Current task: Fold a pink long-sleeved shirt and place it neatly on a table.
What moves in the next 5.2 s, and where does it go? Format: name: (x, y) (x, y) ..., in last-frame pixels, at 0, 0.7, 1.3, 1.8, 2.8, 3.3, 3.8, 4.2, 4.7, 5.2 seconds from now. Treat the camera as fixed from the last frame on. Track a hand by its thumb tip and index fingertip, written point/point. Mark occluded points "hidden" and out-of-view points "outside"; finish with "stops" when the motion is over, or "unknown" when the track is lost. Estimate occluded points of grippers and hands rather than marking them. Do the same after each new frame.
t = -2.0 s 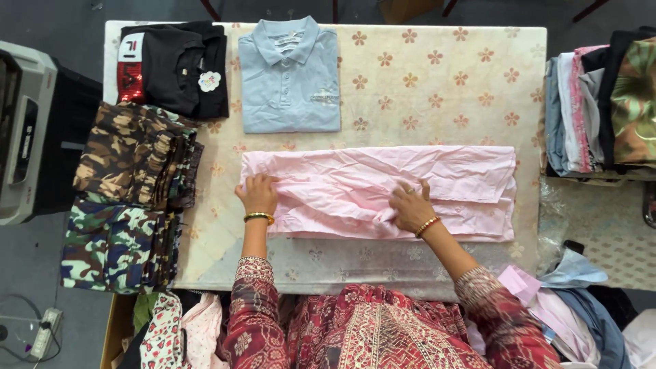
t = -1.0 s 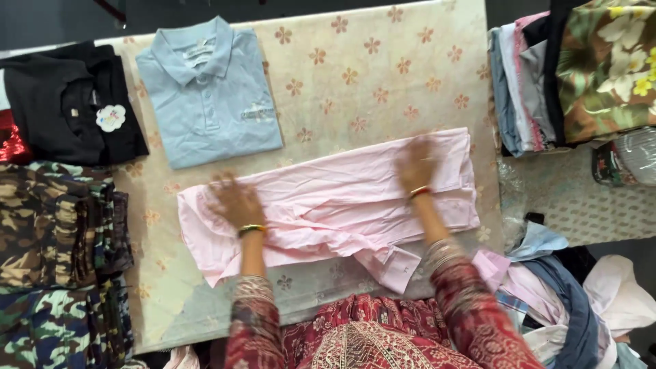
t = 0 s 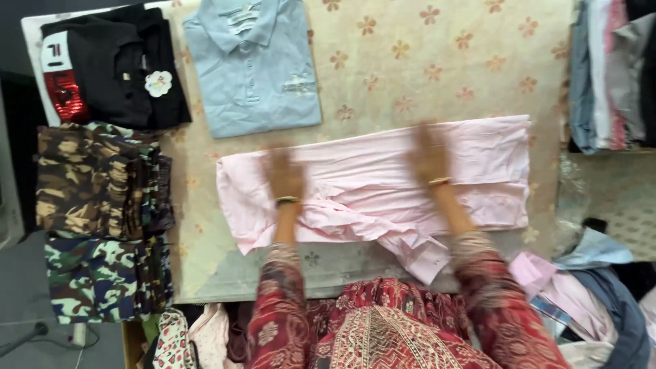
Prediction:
pink long-sleeved shirt: (374, 187) (355, 183) (354, 194) (352, 192) (367, 187) (372, 187) (377, 201) (368, 207) (366, 207) (374, 206)
left hand: (301, 166)/(287, 145) (266, 189)/(227, 180) (258, 197)/(224, 171) (325, 172)/(322, 152) (303, 171)/(293, 149) (268, 170)/(255, 150) (276, 218)/(279, 208) (277, 215)/(272, 198) (272, 212)/(264, 195) (262, 181)/(258, 172)
right hand: (401, 156)/(409, 131) (499, 165)/(519, 156) (497, 186)/(520, 170) (370, 172)/(368, 151) (419, 158)/(429, 134) (470, 144)/(491, 120) (438, 258)/(433, 249) (485, 230)/(475, 228) (475, 212)/(487, 204) (491, 167)/(505, 159)

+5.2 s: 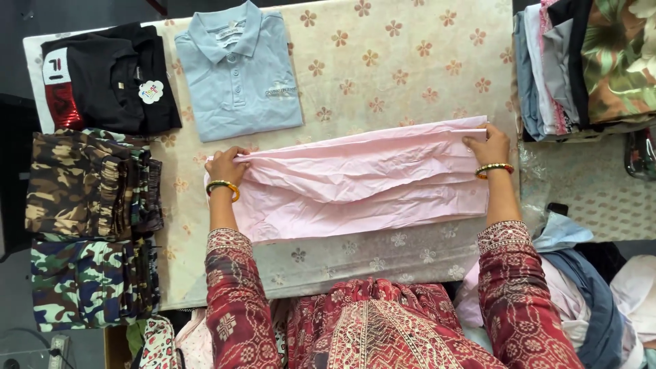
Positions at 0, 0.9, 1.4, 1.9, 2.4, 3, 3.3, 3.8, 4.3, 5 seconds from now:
pink long-sleeved shirt: (357, 182) (361, 170) (360, 176) (363, 178) (349, 178) (350, 175) (350, 174) (352, 164) (365, 168) (367, 169)
left hand: (249, 163)/(246, 155) (280, 154)/(252, 142) (258, 159)/(254, 147) (251, 163)/(248, 157) (332, 160)/(327, 140) (290, 159)/(272, 141) (309, 157)/(290, 138) (323, 146)/(308, 126) (267, 148)/(243, 135) (284, 154)/(263, 136)
right hand: (463, 140)/(475, 132) (416, 140)/(427, 114) (353, 186)/(357, 167) (344, 199)/(341, 195) (346, 173)/(345, 148) (414, 141)/(429, 117) (384, 151)/(392, 126) (377, 145)/(381, 123) (411, 128)/(425, 104) (431, 128)/(449, 104)

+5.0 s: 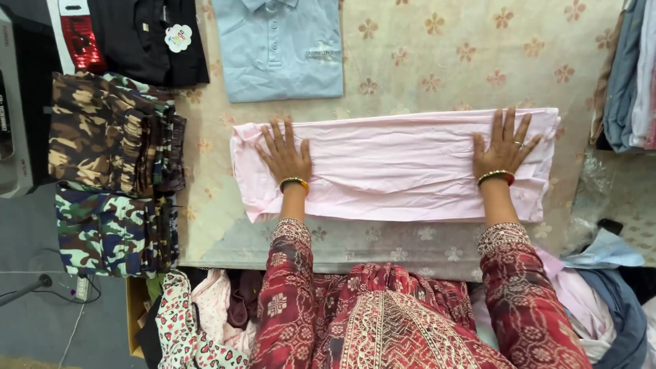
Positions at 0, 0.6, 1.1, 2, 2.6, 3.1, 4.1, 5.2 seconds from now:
pink long-sleeved shirt: (394, 167) (372, 171) (368, 176) (370, 182) (370, 178) (368, 179) (373, 184) (371, 177)
left hand: (307, 138)/(287, 117) (315, 185)/(306, 184) (321, 216)/(318, 208) (314, 193)/(309, 176) (293, 193)/(289, 189) (312, 200)/(309, 186) (327, 211)/(321, 190) (345, 194)/(347, 178)
right hand: (474, 133)/(500, 108) (473, 196)/(484, 185) (463, 205)/(477, 177) (492, 196)/(498, 182) (506, 179)/(519, 171) (479, 189)/(497, 178) (355, 183)/(353, 160) (363, 181)/(364, 152)

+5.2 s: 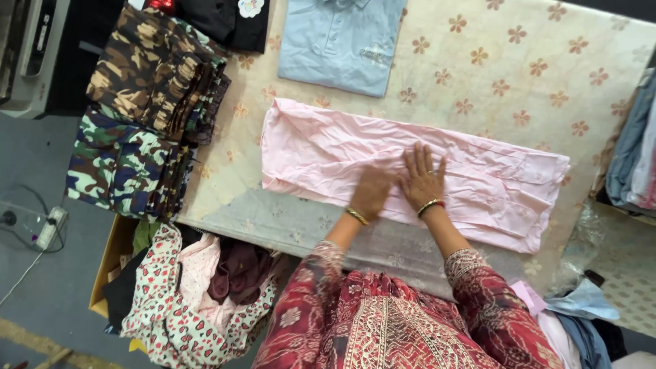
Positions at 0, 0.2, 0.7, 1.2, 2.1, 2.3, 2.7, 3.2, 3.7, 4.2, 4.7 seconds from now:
pink long-sleeved shirt: (408, 172) (405, 173) (397, 171) (399, 163) (376, 170) (370, 167) (369, 167) (371, 168) (375, 163) (377, 160) (374, 157)
left hand: (380, 184)/(385, 169) (377, 172)/(379, 151) (394, 173)/(396, 150) (413, 177)/(420, 153) (473, 176)/(487, 171) (451, 174)/(463, 174) (458, 182)/(464, 171) (461, 178)/(458, 165) (518, 180)/(542, 149) (480, 182)/(534, 167) (499, 180)/(505, 174)
right hand: (398, 176)/(406, 148) (414, 182)/(426, 155) (424, 183)/(438, 158) (513, 193)/(551, 177) (481, 195)/(501, 177) (451, 199)/(460, 181) (506, 198)/(528, 183) (471, 206)/(486, 188) (475, 201)/(501, 195) (492, 198)/(493, 198) (492, 199)/(491, 201)

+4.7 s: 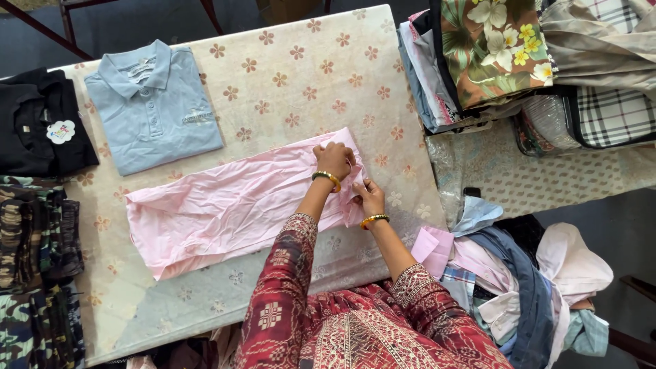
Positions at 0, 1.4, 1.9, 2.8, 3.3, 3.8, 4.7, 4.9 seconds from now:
pink long-sleeved shirt: (246, 202) (249, 203) (249, 205) (248, 208) (249, 207) (238, 220) (178, 248) (162, 246)
left hand: (349, 167)/(351, 159) (341, 179)/(331, 174) (340, 182)/(315, 167) (338, 184)/(331, 166) (326, 180)/(327, 174) (282, 202)/(279, 194) (167, 257)/(161, 253) (135, 264)/(126, 261)
right hand: (355, 183)/(356, 185) (347, 187)/(344, 175) (338, 190)/(342, 166) (352, 183)/(359, 165) (345, 179)/(352, 169) (293, 214)/(285, 193) (181, 262)/(165, 240) (150, 267)/(133, 245)

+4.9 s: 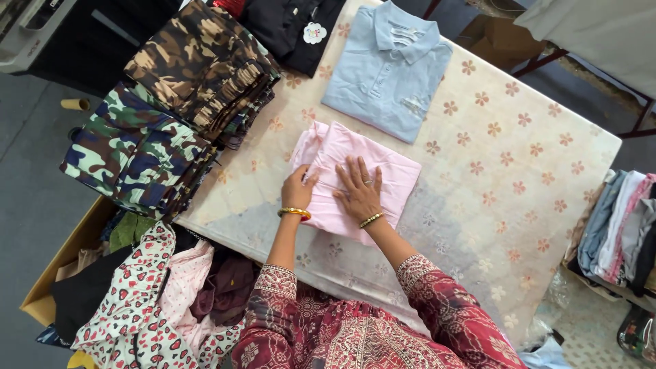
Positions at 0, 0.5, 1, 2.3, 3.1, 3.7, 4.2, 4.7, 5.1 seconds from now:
pink long-sleeved shirt: (354, 182) (347, 172) (366, 173) (447, 237) (450, 246) (452, 247) (443, 243) stops
left hand: (318, 176)/(310, 166) (292, 177)/(273, 168) (324, 195)/(309, 170) (409, 263)/(403, 233) (448, 286)/(461, 268) (430, 198)/(427, 187) (408, 265)/(399, 246) (403, 226)/(400, 218) (413, 217)/(406, 216)
right hand: (333, 191)/(338, 164) (316, 177)/(319, 151) (343, 197)/(350, 172) (470, 279)/(471, 274) (492, 222)/(493, 223) (500, 221)/(502, 221) (472, 278)/(472, 272) (494, 248)/(493, 242) (496, 234)/(492, 230)

